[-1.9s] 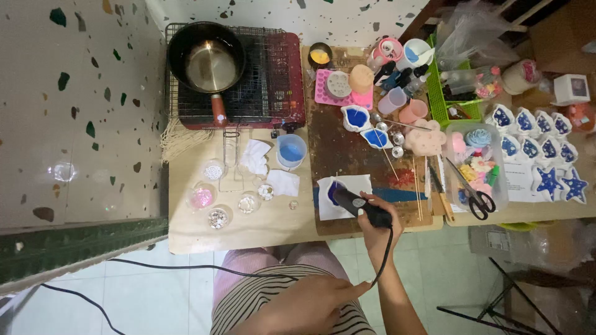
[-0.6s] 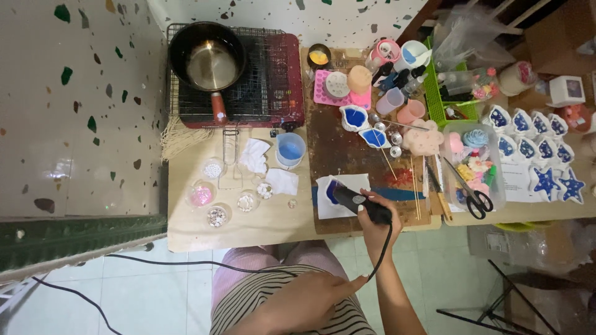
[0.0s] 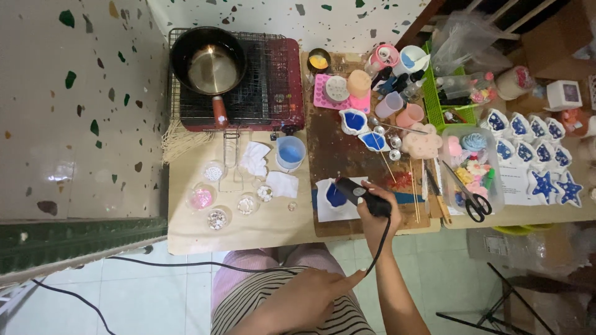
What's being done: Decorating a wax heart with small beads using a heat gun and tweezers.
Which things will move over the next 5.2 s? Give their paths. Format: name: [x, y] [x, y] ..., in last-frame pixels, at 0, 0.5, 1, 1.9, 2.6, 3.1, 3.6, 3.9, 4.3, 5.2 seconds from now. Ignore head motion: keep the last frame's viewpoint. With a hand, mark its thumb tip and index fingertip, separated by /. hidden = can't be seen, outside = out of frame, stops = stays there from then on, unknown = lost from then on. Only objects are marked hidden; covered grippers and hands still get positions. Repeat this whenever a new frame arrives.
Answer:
black heat gun with red nozzle: [362, 195] [364, 210] [367, 214] [365, 211] [366, 221] [368, 222] [366, 219] [364, 219] [363, 222] [353, 218]
left hand: [328, 307]/[361, 273] [331, 305]/[361, 281] [330, 306]/[362, 283] [333, 285]/[342, 260] [270, 200]/[270, 198] [270, 201]/[267, 197] [266, 204]/[267, 200] [264, 203]/[265, 203] [270, 205]/[268, 204] [276, 217]/[276, 210]
right hand: [361, 200]/[371, 191] [365, 214]/[374, 205] [368, 219]/[376, 209] [367, 214]/[376, 206] [365, 228]/[374, 219] [368, 231]/[377, 220] [364, 227]/[374, 219] [363, 228]/[372, 216] [362, 231]/[370, 221] [351, 226]/[360, 217]

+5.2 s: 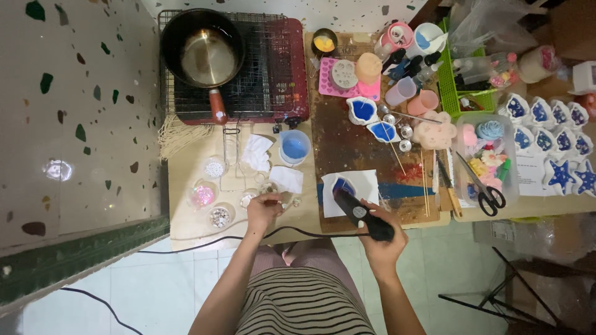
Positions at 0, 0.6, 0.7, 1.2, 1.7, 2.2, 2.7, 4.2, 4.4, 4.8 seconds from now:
black heat gun with red nozzle: [362, 214] [370, 200] [370, 199] [367, 205] [374, 216] [375, 219] [371, 217] [380, 219] [379, 220] [373, 217]
left hand: [281, 206]/[281, 199] [280, 207]/[281, 203] [281, 208]/[282, 204] [283, 211]/[284, 206] [284, 213]/[285, 208] [284, 214]/[286, 207] [283, 212]/[286, 209] [286, 214]/[290, 211] stops
right hand: [360, 222]/[370, 213] [369, 205]/[380, 196] [370, 205]/[379, 196] [369, 213]/[379, 204] [373, 222]/[384, 214] [374, 226]/[385, 217] [371, 225]/[383, 218] [380, 225]/[391, 216] [379, 226]/[390, 218] [373, 223]/[382, 214]

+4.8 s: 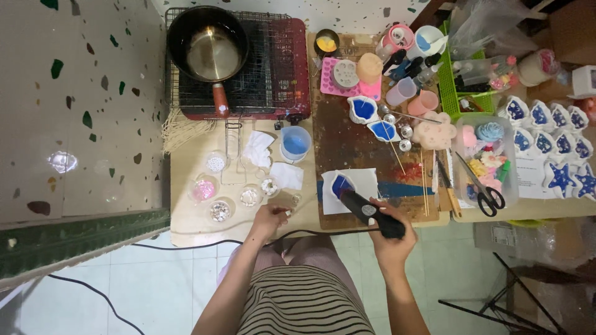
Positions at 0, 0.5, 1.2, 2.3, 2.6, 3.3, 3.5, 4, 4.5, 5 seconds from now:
black heat gun with red nozzle: [372, 213] [369, 199] [376, 211] [373, 206] [372, 202] [226, 245] [168, 203] [171, 172] [166, 183] [166, 183]
left hand: [287, 214]/[291, 210] [286, 213]/[290, 210] [287, 214]/[291, 210] [288, 216]/[292, 212] [291, 216]/[295, 212] [224, 265]/[227, 260] [181, 294]/[191, 286] [152, 276]/[152, 278] [213, 229]/[216, 220] [306, 225]/[309, 226]
right hand: [372, 219]/[381, 210] [367, 204]/[379, 196] [375, 219]/[386, 210] [371, 212]/[382, 203] [371, 209]/[382, 200] [235, 284]/[226, 265] [182, 244]/[164, 244] [179, 216]/[173, 211] [228, 217]/[215, 203] [316, 231]/[316, 219]

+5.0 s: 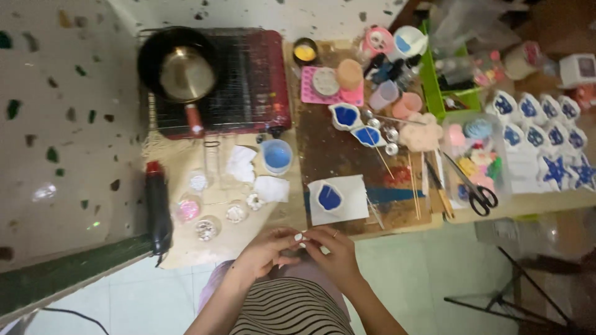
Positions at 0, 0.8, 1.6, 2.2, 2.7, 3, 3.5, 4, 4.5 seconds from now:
left hand: [298, 238]/[302, 238] [256, 243]/[260, 240] [227, 269]/[232, 264] [227, 266]/[233, 261] [231, 266]/[236, 261] [237, 239]/[221, 226] [246, 223]/[229, 199] [245, 224]/[231, 201] [245, 227]/[232, 204]
right hand: [307, 245]/[306, 233] [339, 208]/[342, 199] [258, 200]/[257, 195] [262, 198]/[263, 195] [259, 193]/[257, 189] [251, 204]/[247, 200] [248, 208]/[249, 208] [248, 214]/[246, 211] [260, 214]/[262, 210]

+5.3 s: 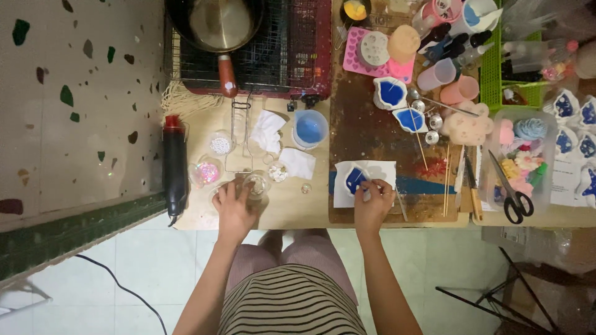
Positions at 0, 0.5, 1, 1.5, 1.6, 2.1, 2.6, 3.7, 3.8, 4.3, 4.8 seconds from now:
small white oblong bead: [359, 188] [348, 180] stops
left hand: [260, 206]/[250, 184] [253, 191]/[253, 189] [250, 189]/[251, 183] [242, 191]/[242, 188] [242, 189]/[242, 188] [279, 205]/[280, 200] [343, 209]/[346, 215] [356, 165]/[352, 151] [360, 165]/[357, 154] [359, 165]/[360, 161] [358, 166]/[359, 161]
right hand: [359, 189]/[363, 183] [367, 199]/[370, 194] [374, 215]/[378, 211] [382, 220]/[387, 213] [382, 221]/[387, 214] [394, 215]/[387, 210] [382, 218]/[382, 213] [374, 191]/[376, 186] [373, 184]/[375, 179] [361, 178]/[362, 172] [358, 176]/[360, 172]

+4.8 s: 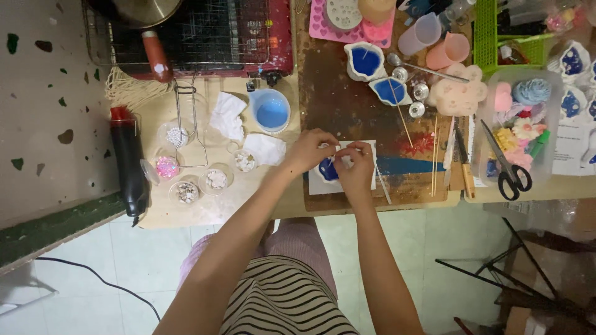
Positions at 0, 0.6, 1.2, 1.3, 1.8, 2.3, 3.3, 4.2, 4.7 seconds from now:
left hand: [334, 150]/[335, 144] [271, 226]/[274, 213] [190, 217]/[174, 205] [190, 221]/[174, 210] [181, 226]/[171, 220] [182, 199]/[181, 188] [182, 194]/[183, 187] [191, 189]/[191, 184] [180, 194]/[176, 186]
right hand: [336, 161]/[338, 155] [350, 193]/[351, 188] [217, 181]/[212, 176] [215, 178]/[210, 175] [211, 175]/[211, 172] [342, 180]/[345, 177] [243, 185]/[239, 178] [243, 202]/[239, 191] [227, 206]/[222, 195]

